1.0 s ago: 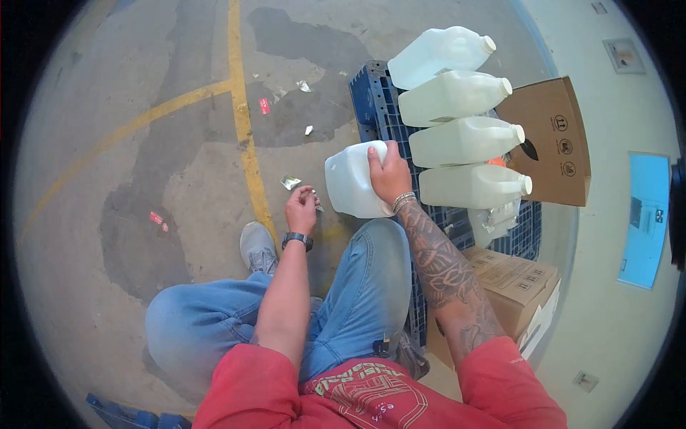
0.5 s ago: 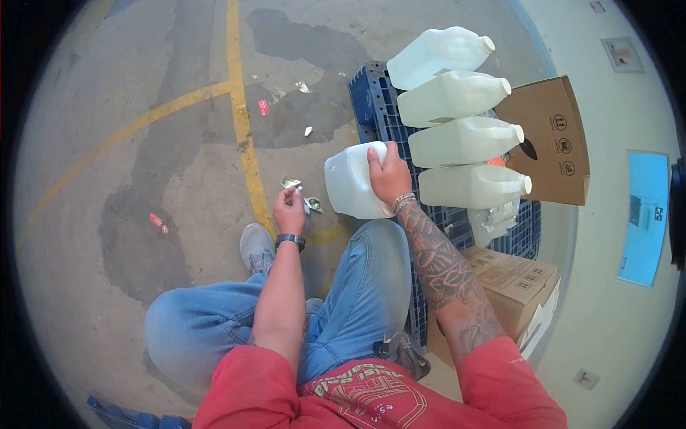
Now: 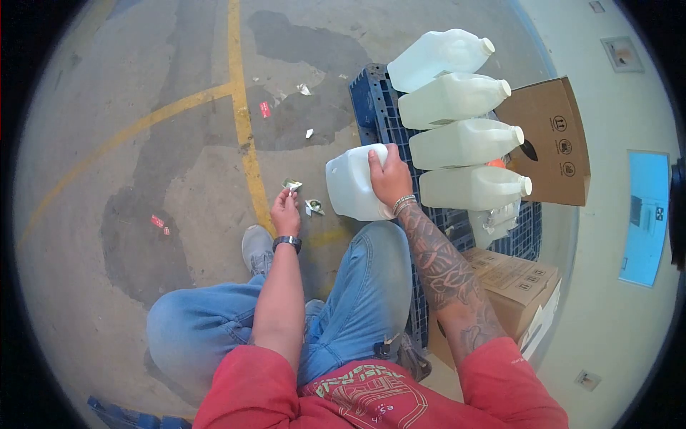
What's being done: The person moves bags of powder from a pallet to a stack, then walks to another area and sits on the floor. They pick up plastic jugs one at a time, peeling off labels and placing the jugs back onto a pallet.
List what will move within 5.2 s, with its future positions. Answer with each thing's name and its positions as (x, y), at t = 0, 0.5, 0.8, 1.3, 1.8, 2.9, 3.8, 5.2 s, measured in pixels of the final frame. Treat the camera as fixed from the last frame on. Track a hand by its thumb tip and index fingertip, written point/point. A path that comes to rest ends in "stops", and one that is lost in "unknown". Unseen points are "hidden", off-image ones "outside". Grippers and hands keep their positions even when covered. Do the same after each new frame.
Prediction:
small white label scrap: (290, 193) (268, 194) stops
left hand: (289, 194)/(289, 188) (290, 194)/(282, 193) (332, 206)/(327, 203) (340, 207)/(337, 205) (279, 188)/(278, 190) (297, 171)/(288, 172) (337, 168)/(334, 172) (335, 169)/(331, 174)

